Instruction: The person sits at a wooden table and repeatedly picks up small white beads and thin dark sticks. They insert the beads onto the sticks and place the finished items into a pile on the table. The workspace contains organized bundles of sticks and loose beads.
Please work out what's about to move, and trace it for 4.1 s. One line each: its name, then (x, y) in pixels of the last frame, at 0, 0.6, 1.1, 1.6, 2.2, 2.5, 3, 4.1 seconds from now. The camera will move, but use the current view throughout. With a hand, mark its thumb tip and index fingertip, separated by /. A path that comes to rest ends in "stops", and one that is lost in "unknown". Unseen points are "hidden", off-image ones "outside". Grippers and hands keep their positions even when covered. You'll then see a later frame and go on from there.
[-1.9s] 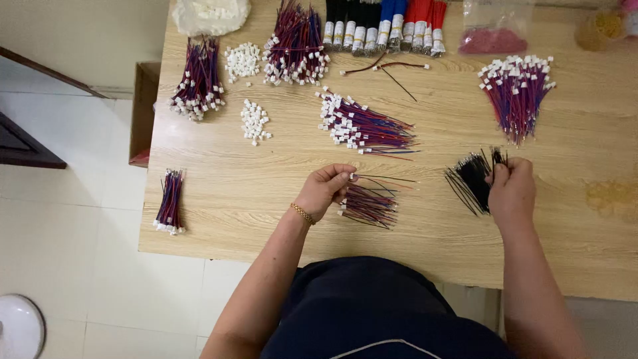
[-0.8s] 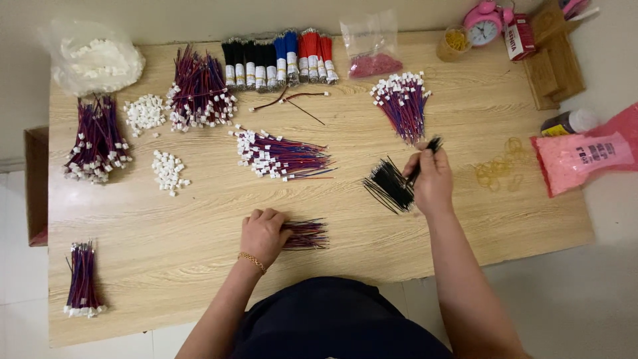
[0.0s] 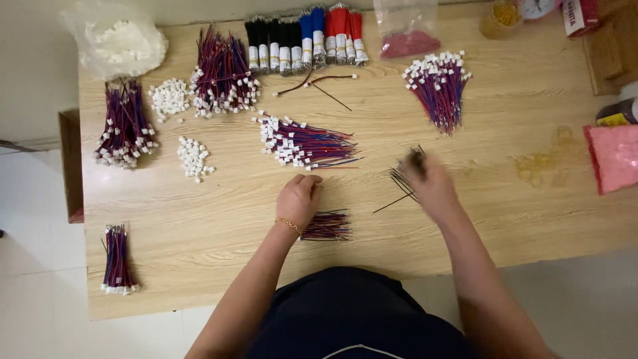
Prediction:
handful of black wires: (418, 165) (387, 193) (379, 178) (361, 189) (345, 212) (344, 211) (341, 205) (341, 202)
colored wires with white connector: (332, 168) (330, 167) (332, 170) (307, 179) (330, 209) (328, 213) (330, 209) (331, 203)
left hand: (319, 189)/(319, 182) (306, 181)/(306, 173) (310, 175)/(306, 171) (293, 194)/(291, 188) (317, 212)/(320, 201) (317, 214)/(320, 204) (315, 212)/(319, 202) (315, 204)/(320, 196)
right hand: (399, 167)/(407, 159) (380, 194)/(387, 194) (369, 182)/(369, 184) (346, 198)/(345, 195) (335, 218)/(342, 210) (333, 218)/(338, 212) (333, 211)/(337, 205) (334, 209)/(339, 204)

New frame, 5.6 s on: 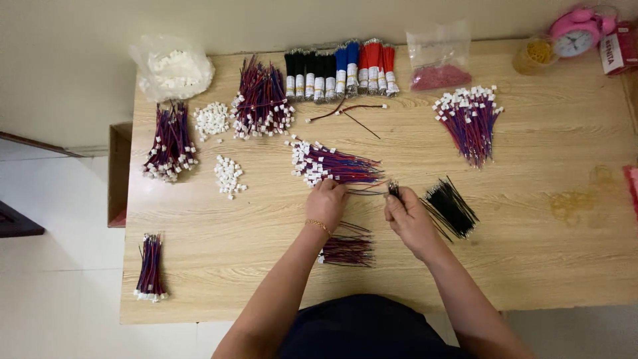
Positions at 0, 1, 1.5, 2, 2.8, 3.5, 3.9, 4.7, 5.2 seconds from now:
handful of black wires: (395, 193) (379, 221) (379, 222) (380, 222) (372, 227) (365, 226) (390, 197) (452, 197) (437, 219)
colored wires with white connector: (362, 190) (373, 209) (373, 210) (376, 207) (359, 224) (358, 227) (345, 224) (359, 227) (348, 225)
left hand: (346, 195)/(346, 192) (354, 224)/(356, 223) (354, 224)/(354, 222) (345, 220)/(350, 216) (343, 224)/(352, 220) (349, 225)/(353, 224) (328, 220)/(328, 217) (366, 219)/(369, 216) (331, 195)/(333, 189)
right hand: (390, 196)/(385, 201) (362, 227)/(363, 228) (363, 228)/(364, 229) (363, 233)/(367, 227) (360, 233)/(364, 227) (357, 231)/(361, 225) (383, 198)/(378, 203) (447, 200)/(450, 209) (435, 227)/(443, 231)

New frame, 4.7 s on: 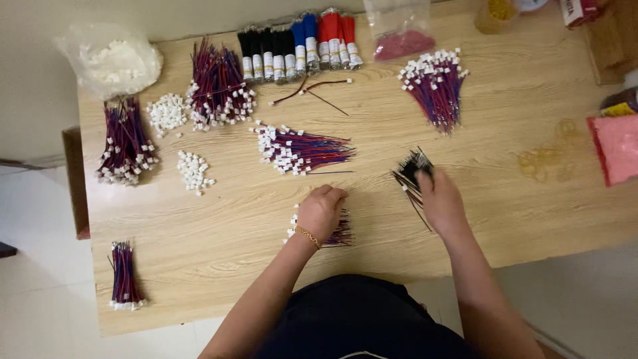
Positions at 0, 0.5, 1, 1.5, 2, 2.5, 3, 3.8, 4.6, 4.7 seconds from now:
handful of black wires: (424, 168) (413, 191) (405, 190) (369, 189) (326, 197) (328, 202) (338, 199) (333, 202) (329, 204) (332, 194)
colored wires with white connector: (327, 173) (327, 173) (327, 173) (324, 171) (298, 198) (319, 209) stops
left hand: (342, 199)/(345, 196) (304, 180)/(306, 173) (309, 181)/(307, 173) (305, 181)/(304, 177) (284, 199)/(285, 196) (313, 203)/(313, 202) (313, 202)/(321, 200) (311, 203)/(321, 199) (311, 207)/(318, 204) (309, 203)/(315, 201)
right hand: (419, 171)/(423, 180) (411, 199)/(420, 203) (402, 199)/(412, 198) (362, 197)/(365, 198) (318, 202)/(318, 197) (328, 210)/(323, 208) (330, 210)/(334, 203) (328, 213)/(334, 210) (323, 210)/(326, 212) (331, 206)/(330, 212)

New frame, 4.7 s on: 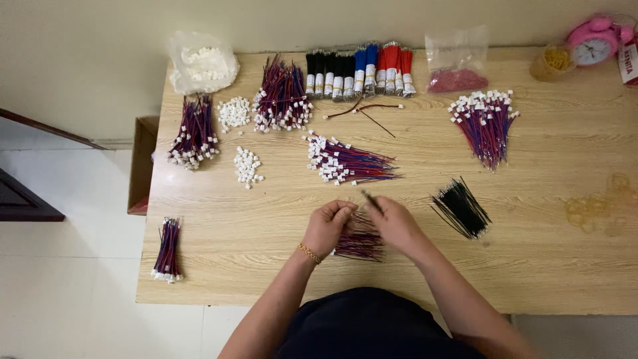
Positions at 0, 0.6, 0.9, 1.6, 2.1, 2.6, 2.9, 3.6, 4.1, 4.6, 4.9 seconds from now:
handful of black wires: (373, 202) (370, 202) (393, 186) (429, 195) (411, 191) (390, 208) (395, 209) (387, 211) (388, 212) (386, 209) (380, 215)
colored wires with white connector: hidden hidden hidden (373, 180) (383, 191) (379, 209) (379, 216) (374, 213) (374, 215) (375, 215) (374, 220)
left hand: (349, 209)/(354, 208) (351, 205)/(357, 206) (347, 209)/(349, 210) (355, 190)/(354, 186) (364, 199)/(367, 192) (370, 205)/(370, 201) (366, 209)/(369, 204) (361, 209)/(363, 197) (361, 211)/(362, 199) (362, 211)/(363, 200) (362, 214)/(363, 206)
right hand: (370, 214)/(368, 220) (362, 213)/(365, 212) (388, 193)/(387, 199) (422, 191)/(415, 190) (406, 192)/(400, 191) (382, 211)/(378, 208) (380, 210)/(382, 207) (376, 214)/(380, 207) (375, 212)/(379, 209) (376, 212)/(382, 211) (370, 214)/(374, 212)

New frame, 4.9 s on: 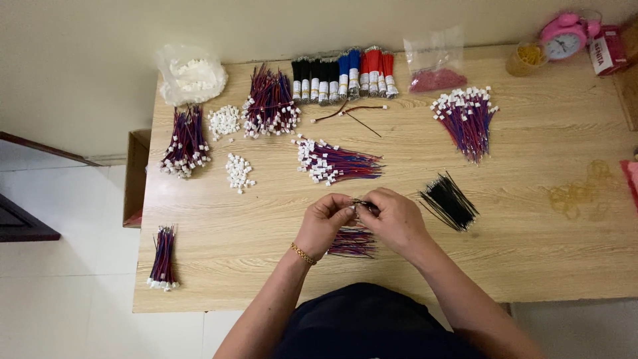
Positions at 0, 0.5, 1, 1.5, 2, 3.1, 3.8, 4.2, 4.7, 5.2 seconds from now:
handful of black wires: (368, 207) (402, 175) (375, 188) (373, 193) (375, 200) (369, 201) (366, 199) (367, 199) (368, 200) (363, 195)
colored wires with white connector: hidden hidden (344, 179) (346, 189) (360, 204) (359, 206) (357, 205) (357, 206) (359, 206) (351, 208)
left hand: (352, 210)/(352, 202) (331, 211)/(333, 208) (331, 189)/(327, 184) (338, 196)/(340, 191) (346, 202)/(350, 197) (345, 203)/(349, 197) (344, 203)/(347, 196) (343, 204)/(347, 198) (348, 204)/(351, 198) (338, 211)/(342, 206)
right hand: (358, 208)/(362, 205) (394, 178)/(388, 183) (363, 188)/(366, 199) (358, 196)/(359, 196) (364, 204)/(365, 203) (359, 205)/(364, 201) (356, 204)/(362, 199) (356, 203)/(363, 201) (358, 201)/(364, 202) (362, 203)/(363, 202)

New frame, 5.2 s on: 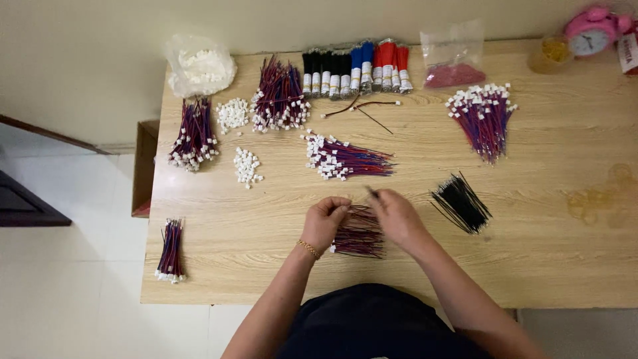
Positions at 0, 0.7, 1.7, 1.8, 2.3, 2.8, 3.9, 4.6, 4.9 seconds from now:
handful of black wires: (374, 194) (395, 188) (359, 211) (358, 209) (354, 194) (346, 201) (344, 200) (356, 209) (362, 201)
colored wires with white connector: hidden (367, 173) (347, 207) (346, 205) (344, 190) (339, 186) (337, 201) (350, 215) (356, 205)
left hand: (347, 209)/(350, 204) (348, 175)/(347, 172) (344, 207)/(345, 202) (342, 204)/(344, 199) (340, 190)/(340, 186) (323, 194)/(326, 186) (328, 200)/(331, 188) (343, 215)/(344, 205) (352, 206)/(353, 196)
right hand: (372, 203)/(373, 202) (389, 186)/(388, 197) (344, 217)/(345, 214) (339, 216)/(343, 210) (346, 197)/(347, 190) (329, 200)/(330, 193) (337, 206)/(344, 198) (346, 213)/(353, 209) (354, 205)/(360, 201)

